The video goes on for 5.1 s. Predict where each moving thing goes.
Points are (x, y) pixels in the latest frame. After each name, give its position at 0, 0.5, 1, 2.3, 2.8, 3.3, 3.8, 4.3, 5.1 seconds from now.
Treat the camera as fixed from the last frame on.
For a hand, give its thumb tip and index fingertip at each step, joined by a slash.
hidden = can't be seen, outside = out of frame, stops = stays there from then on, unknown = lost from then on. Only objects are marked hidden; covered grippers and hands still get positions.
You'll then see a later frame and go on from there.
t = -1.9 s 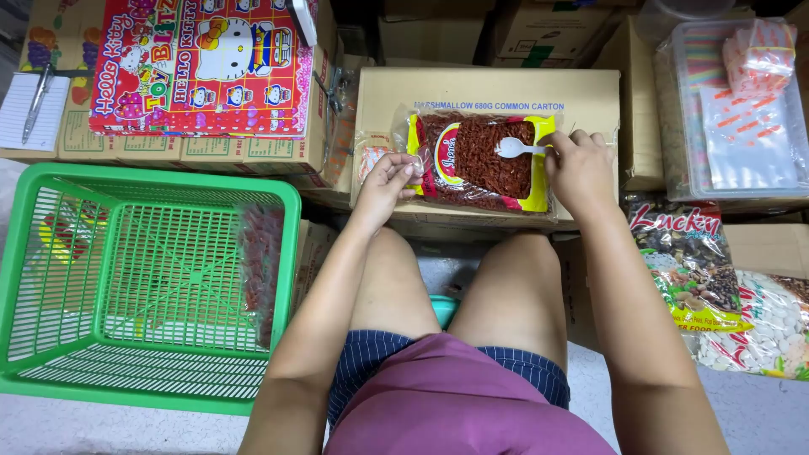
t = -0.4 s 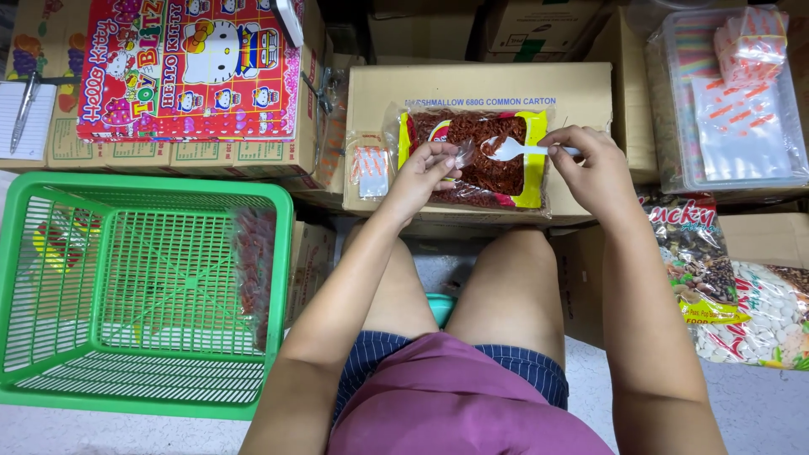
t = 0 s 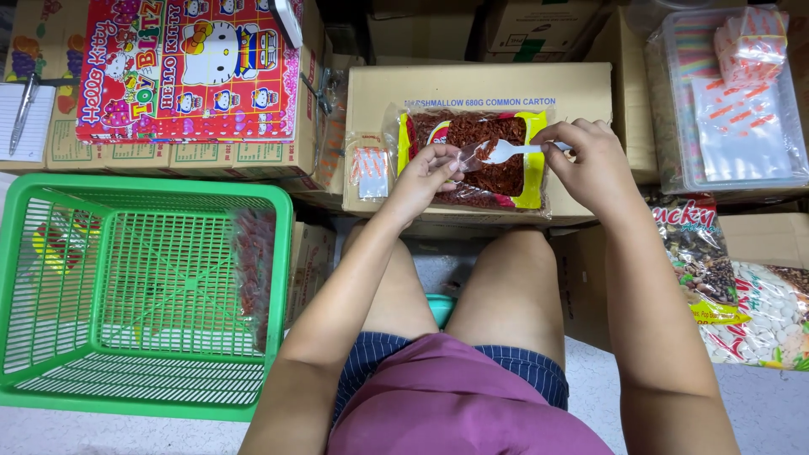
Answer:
white plastic spoon: (526, 149) (517, 139) (516, 130) (515, 168) (530, 164) (543, 138) (534, 135) (515, 131) (507, 129)
small clear plastic pouch: (470, 158) (472, 154) (469, 153) (450, 155) (451, 152) (460, 147) (467, 147) (473, 149) (471, 157)
left hand: (456, 164)/(458, 152) (462, 157)/(469, 148) (455, 150)/(467, 147) (435, 152)/(442, 146) (441, 151)/(445, 144) (449, 146)/(453, 138) (454, 145)/(459, 138) (461, 152)/(466, 141) (470, 166)/(476, 148)
right hand: (547, 147)/(538, 141) (534, 133)/(531, 133) (544, 122)/(533, 123) (519, 175)/(520, 163) (537, 171)/(539, 160) (550, 143)/(554, 131) (542, 141)/(544, 129) (532, 132)/(528, 122) (536, 130)/(522, 121)

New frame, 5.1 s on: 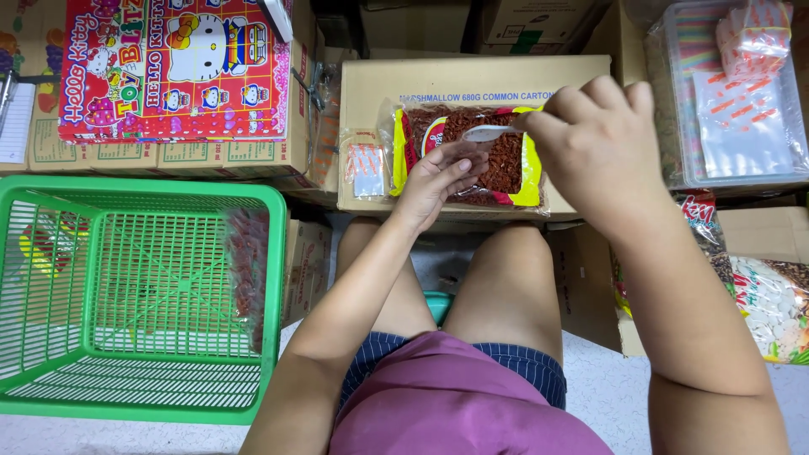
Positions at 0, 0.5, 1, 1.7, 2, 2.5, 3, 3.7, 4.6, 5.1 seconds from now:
white plastic spoon: (506, 129) (525, 161) (527, 159) (548, 151) (545, 149) (541, 145) (528, 144) (528, 146) (521, 136) (500, 141)
small clear plastic pouch: (469, 155) (463, 149) (454, 142) (455, 147) (458, 150) (460, 150) (473, 160) stops
left hand: (468, 165)/(473, 147) (469, 165)/(466, 138) (455, 152)/(457, 136) (431, 135)/(462, 134) (434, 137)/(467, 140) (460, 162)/(466, 147) (477, 177)/(480, 159) stops
right hand: (536, 130)/(521, 121) (541, 163)/(538, 152) (539, 165)/(535, 153) (559, 157)/(557, 144) (553, 155)/(551, 142) (555, 153)/(554, 138) (540, 152)/(536, 136) (548, 148)/(541, 137) (545, 135)/(535, 126) (547, 138)/(527, 137)

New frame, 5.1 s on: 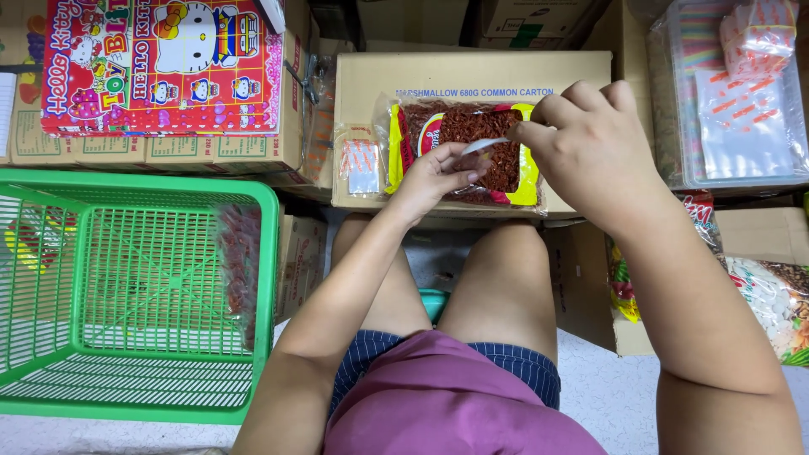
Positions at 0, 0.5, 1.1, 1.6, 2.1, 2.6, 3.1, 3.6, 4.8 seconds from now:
white plastic spoon: (499, 140) (541, 116) (515, 156) (520, 155) stops
small clear plastic pouch: (470, 163) (463, 155) (455, 153) (457, 171) (438, 190) (213, 251) (219, 314) (229, 306) (236, 283)
left hand: (477, 177)/(479, 158) (468, 172)/(472, 150) (433, 139)/(464, 141) (435, 151)/(456, 152) (429, 183)/(428, 171) (195, 249)/(196, 246) (203, 312)/(215, 310) (217, 310)/(222, 300) (231, 269)/(229, 261)
right hand: (548, 138)/(528, 137) (575, 124)/(571, 114) (528, 160)/(522, 151) (473, 152)/(473, 149) (458, 180)/(456, 164) outside (431, 331)/(461, 346) (447, 293)/(462, 310) (449, 290)/(459, 303)

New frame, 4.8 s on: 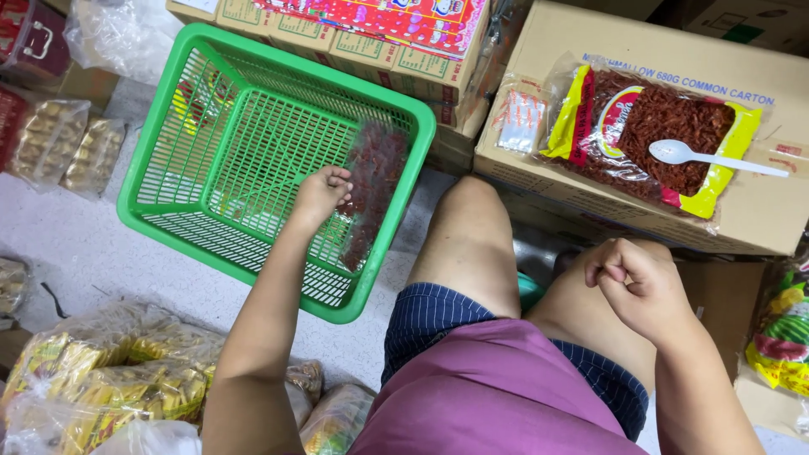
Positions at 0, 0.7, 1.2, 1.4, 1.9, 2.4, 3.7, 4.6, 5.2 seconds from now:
small clear plastic pouch: hidden hidden hidden hidden hidden hidden (610, 246) (604, 191) (602, 176)
left hand: (350, 185)/(350, 177) (350, 189)/(345, 176) (308, 198)/(338, 154) (393, 163)/(371, 169) (517, 165)/(526, 148) (512, 154)/(525, 135) (630, 221)/(635, 215) (593, 190)/(593, 182) (591, 180)/(592, 173)
right hand: (609, 266)/(626, 281) (617, 271)/(633, 282) (661, 269)/(676, 279) (675, 273)/(693, 283) (691, 289)/(707, 305) (674, 279)/(691, 294) (637, 221)/(648, 233) outside (639, 397)/(626, 405)

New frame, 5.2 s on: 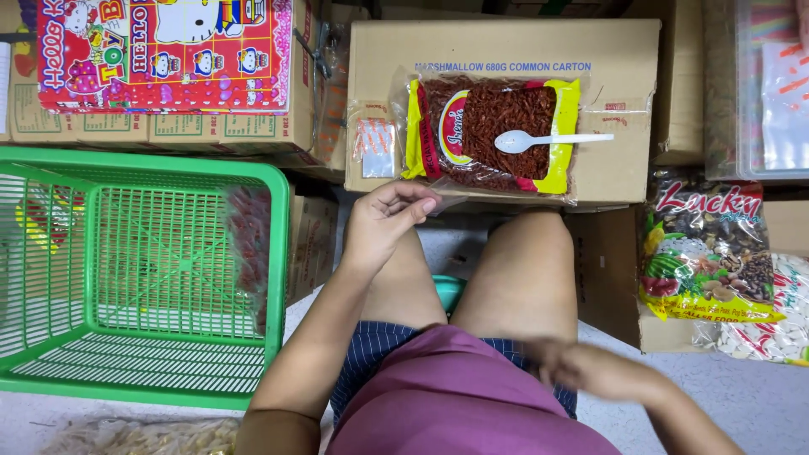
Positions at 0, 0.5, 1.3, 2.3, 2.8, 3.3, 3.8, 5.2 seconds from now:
white plastic spoon: (552, 139) (552, 139) (583, 118) (513, 144) (508, 137) (573, 128) (572, 138) (558, 145)
small clear plastic pouch: (441, 197) (434, 193) (443, 175) (442, 166) (441, 169) (442, 168) (445, 171) (435, 170)
left hand: (432, 204)/(431, 196) (419, 202)/(413, 192) (435, 179)/(431, 168) (437, 167)/(432, 157) (436, 174)/(431, 163) (438, 171)/(433, 160) (440, 175)/(434, 164) (427, 173)/(423, 162)
right hand: (554, 377)/(546, 388) (616, 121)/(618, 107) (610, 107)/(600, 109) (513, 172)/(510, 158) (517, 166)/(512, 149) (617, 131)/(595, 124) (620, 134)/(596, 130) (594, 136)/(576, 136)

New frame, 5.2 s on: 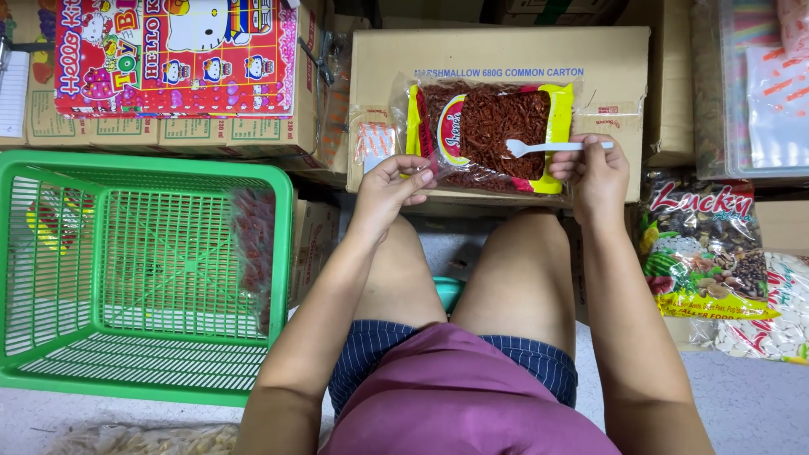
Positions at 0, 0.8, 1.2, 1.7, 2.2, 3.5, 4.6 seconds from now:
white plastic spoon: (557, 147) (536, 139) (569, 130) (578, 109) (551, 103) (558, 148) (562, 147)
small clear plastic pouch: (439, 169) (442, 170) (472, 142) (495, 126) (491, 132) (463, 119) (468, 134)
left hand: (431, 172)/(427, 162) (438, 175)/(433, 164) (462, 151)/(457, 140) (487, 133)/(482, 125) (492, 146)/(491, 125) (469, 138)/(466, 114) (472, 149)/(472, 122)
right hand: (593, 138)/(575, 138) (573, 136)/(555, 133) (615, 130)/(596, 126) (628, 98)/(607, 98) (583, 83)/(564, 89) (598, 139)/(579, 138) (607, 146)/(591, 142)

